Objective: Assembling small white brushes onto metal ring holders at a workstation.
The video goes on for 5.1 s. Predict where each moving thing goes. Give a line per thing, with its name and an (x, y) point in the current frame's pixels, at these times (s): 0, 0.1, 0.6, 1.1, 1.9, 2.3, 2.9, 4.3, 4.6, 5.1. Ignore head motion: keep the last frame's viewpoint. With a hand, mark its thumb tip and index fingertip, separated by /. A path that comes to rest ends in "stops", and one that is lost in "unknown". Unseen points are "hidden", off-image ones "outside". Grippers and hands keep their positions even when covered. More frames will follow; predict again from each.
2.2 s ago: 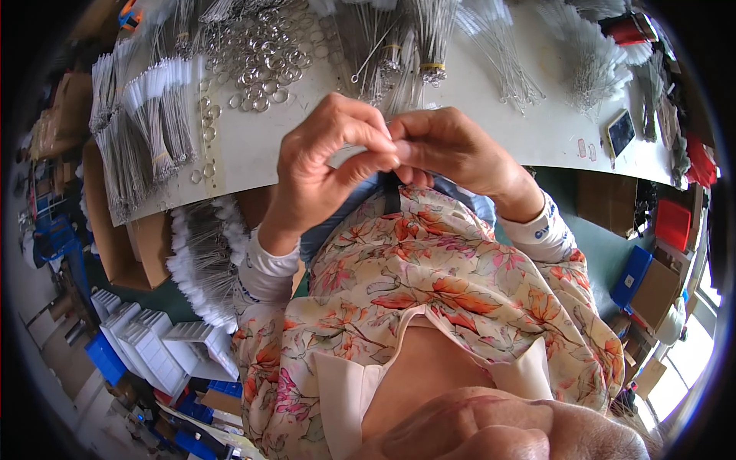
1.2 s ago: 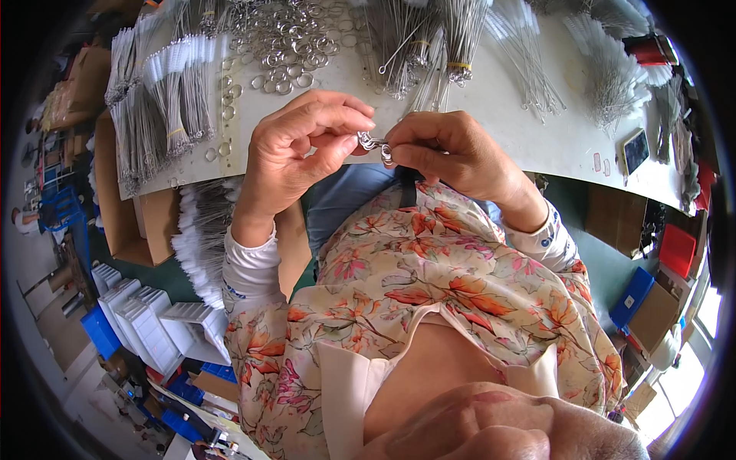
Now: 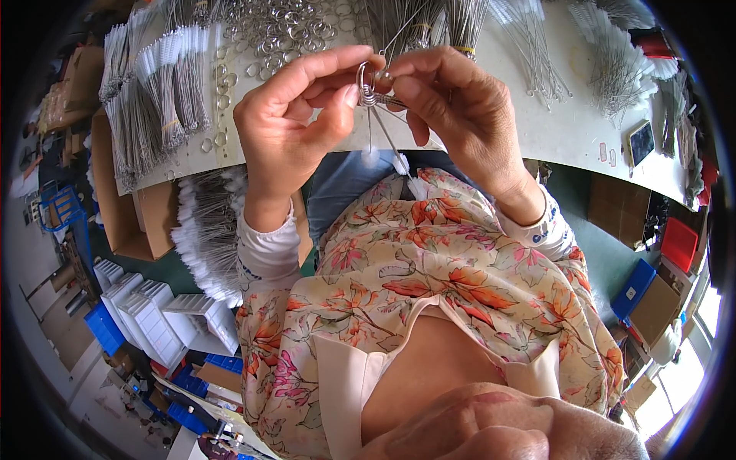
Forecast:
white brushes on a metal ring: (383, 124) (384, 124) (386, 126) (359, 126) (353, 106) (294, 182) (206, 184) hidden hidden hidden
bunch of white wire brushes: hidden hidden hidden hidden hidden hidden hidden hidden (132, 2) outside
left hand: (357, 90)/(363, 52) (356, 91)/(363, 53) (361, 82)/(369, 54) (350, 82)/(352, 74) (313, 85)/(336, 67) (289, 185)/(290, 174) (209, 179)/(206, 175) (182, 10)/(174, 16) (143, 8)/(146, 10) outside
right hand: (394, 94)/(384, 84) (403, 79)/(389, 70) (396, 93)/(385, 87) (385, 90)/(379, 84) (346, 106)/(354, 86) (357, 142)/(362, 149) (369, 139)/(370, 144) outside outside unknown

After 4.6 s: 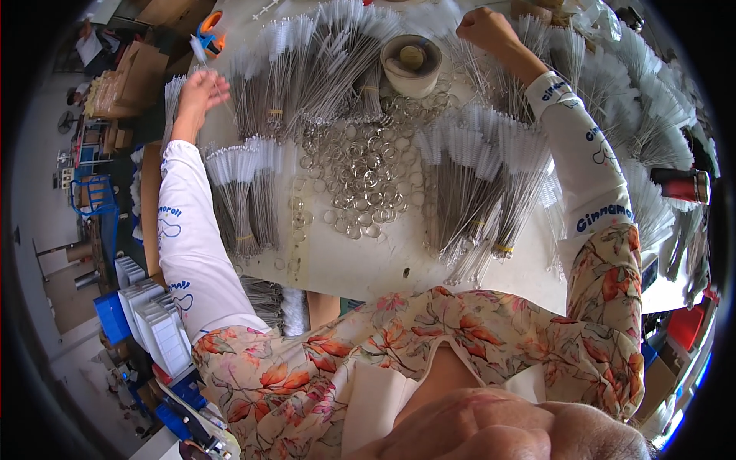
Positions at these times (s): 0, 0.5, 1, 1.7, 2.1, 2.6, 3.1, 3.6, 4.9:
bunch of white wire brushes: (204, 60) (279, 55) (238, 30) (237, 154) (255, 161) (535, 147) (526, 265) (482, 285) (480, 281)
left hand: (216, 73)/(219, 75) (302, 76)/(299, 76) (252, 48)/(262, 46) (256, 186)/(281, 176) (267, 199)/(290, 195) (542, 219)/(550, 200) (508, 287)/(521, 282) (471, 306)/(472, 294) (417, 280)/(422, 270)
right hand: (459, 29)/(464, 26) (594, 22)/(586, 25) (580, 93)/(577, 99) (598, 64)/(598, 67) (616, 74)/(620, 79) (551, 223)/(529, 199) (568, 254)/(556, 241) (480, 302)/(479, 295) (429, 315)/(428, 311)

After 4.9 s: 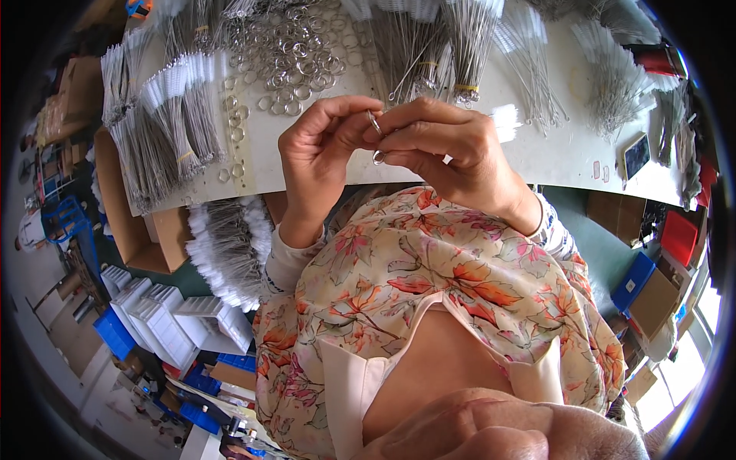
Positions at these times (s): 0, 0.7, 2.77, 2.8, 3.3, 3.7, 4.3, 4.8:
bunch of white wire brushes: (454, 136) (406, 131) (426, 143) stops
metal ring holder: (374, 123) (362, 125) (366, 154) stops
bunch of white wire brushes: hidden hidden hidden hidden (558, 49) (644, 96) (687, 114) (411, 117)
left hand: (365, 121)/(368, 104) (356, 132)/(353, 100) (139, 152)/(138, 153) (137, 154)/(136, 155) (117, 144)/(116, 144) (125, 124)/(130, 111) (191, 74)/(216, 60) (468, 65)/(463, 51)
right hand: (392, 158)/(388, 149) (396, 119)/(385, 126) (572, 25)/(565, 21) (570, 35)/(565, 30) (554, 52)/(557, 54) (643, 90)/(646, 99) unknown

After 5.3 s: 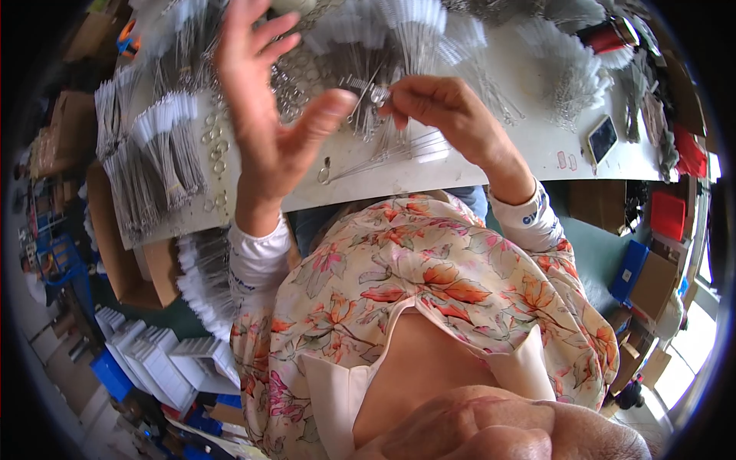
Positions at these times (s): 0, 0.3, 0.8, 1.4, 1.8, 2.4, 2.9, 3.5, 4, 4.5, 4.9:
bunch of white wire brushes: (391, 158) (391, 158) (388, 159) (366, 182) (364, 181) (375, 179) (347, 144) (326, 144) (328, 145) (338, 140) (296, 143)
metal ring holder: (324, 175) (323, 175) (322, 174) (297, 144) (307, 169) (323, 157) (319, 138) (316, 119) (303, 114) (302, 110) (262, 120)
bunch of white wire brushes: (377, 97) (378, 133) (510, 162) (408, 160) (383, 189) (393, 185) (352, 129) (350, 138) (346, 135) (347, 137) (302, 139)
left hand: (359, 99)/(242, 0) (374, 148)/(371, 116) (319, 174)/(311, 177) (294, 139)/(282, 129) (308, 163)/(319, 151) (306, 162)/(327, 141) (306, 142)/(304, 105) (286, 123)/(302, 77) (289, 119)/(300, 79) (284, 118)/(298, 79) (242, 110)/(257, 104)
right hand: (400, 95)/(385, 108) (387, 131)/(383, 141) (460, 163)/(455, 158) (352, 160)/(349, 160) (349, 182)/(351, 193) (365, 177)/(367, 194) (347, 117)/(331, 126) (337, 134)/(330, 129) (335, 119)/(324, 111) (331, 110)/(313, 97) (306, 130)/(295, 122)

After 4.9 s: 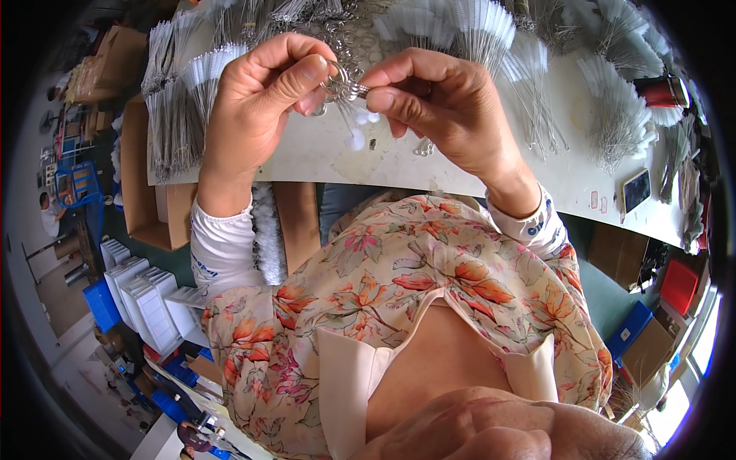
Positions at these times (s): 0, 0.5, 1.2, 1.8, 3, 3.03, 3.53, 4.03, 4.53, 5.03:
bunch of white wire brushes: (353, 115) (342, 142) (340, 102) (243, 200) hidden hidden hidden hidden hidden hidden
metal ring holder: (338, 78) (318, 97) (328, 75) hidden hidden hidden hidden hidden hidden hidden
bunch of white wire brushes: (368, 108) (352, 138) (345, 99) (243, 200) hidden hidden hidden hidden hidden hidden
left hand: (319, 64)/(333, 64) (309, 98)/(324, 88) (299, 86)/(313, 72) (248, 201)/(250, 195) (214, 31)/(208, 32) (214, 30)/(208, 32) outside outside outside outside
right hand: (374, 101)/(364, 91) (350, 111)/(342, 102) (330, 99)/(333, 83) (386, 156)/(384, 159) outside outside outside outside outside outside

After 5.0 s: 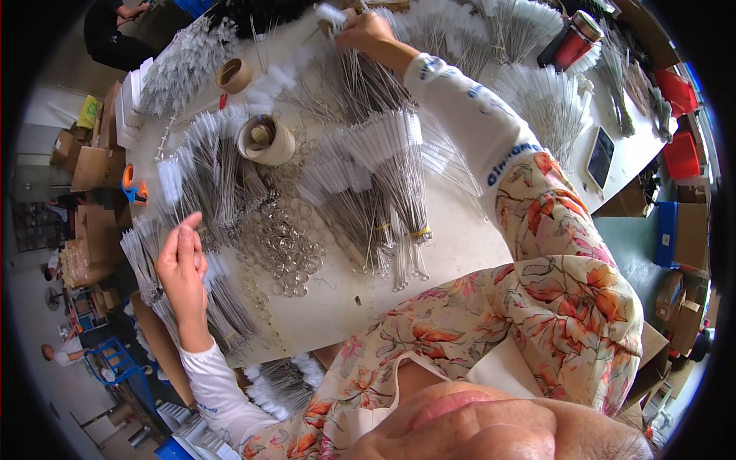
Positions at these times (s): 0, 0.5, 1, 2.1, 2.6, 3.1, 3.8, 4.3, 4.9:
bunch of white wire brushes: (176, 201) (173, 232) (239, 216) (521, 237) (517, 229) (409, 289) (438, 302) (381, 335) (439, 282)
metal ring holder: hidden hidden hidden hidden (319, 251) (323, 268) (369, 327) (360, 334) (396, 307)
left hand: (185, 224)/(195, 211) (187, 260)/(202, 251) (277, 245)/(292, 235) (442, 293)/(437, 281) (323, 255)/(319, 247) (314, 268)/(316, 265) (367, 336)/(362, 318) (359, 333)/(350, 332) (274, 294)/(265, 283)
right hand: (343, 36)/(358, 30) (434, 12)/(444, 17) outside (476, 258)/(473, 256) (462, 257)/(462, 256) (393, 291)/(392, 289) (387, 336)/(376, 339) (369, 336)/(366, 331) (408, 305)/(400, 304)

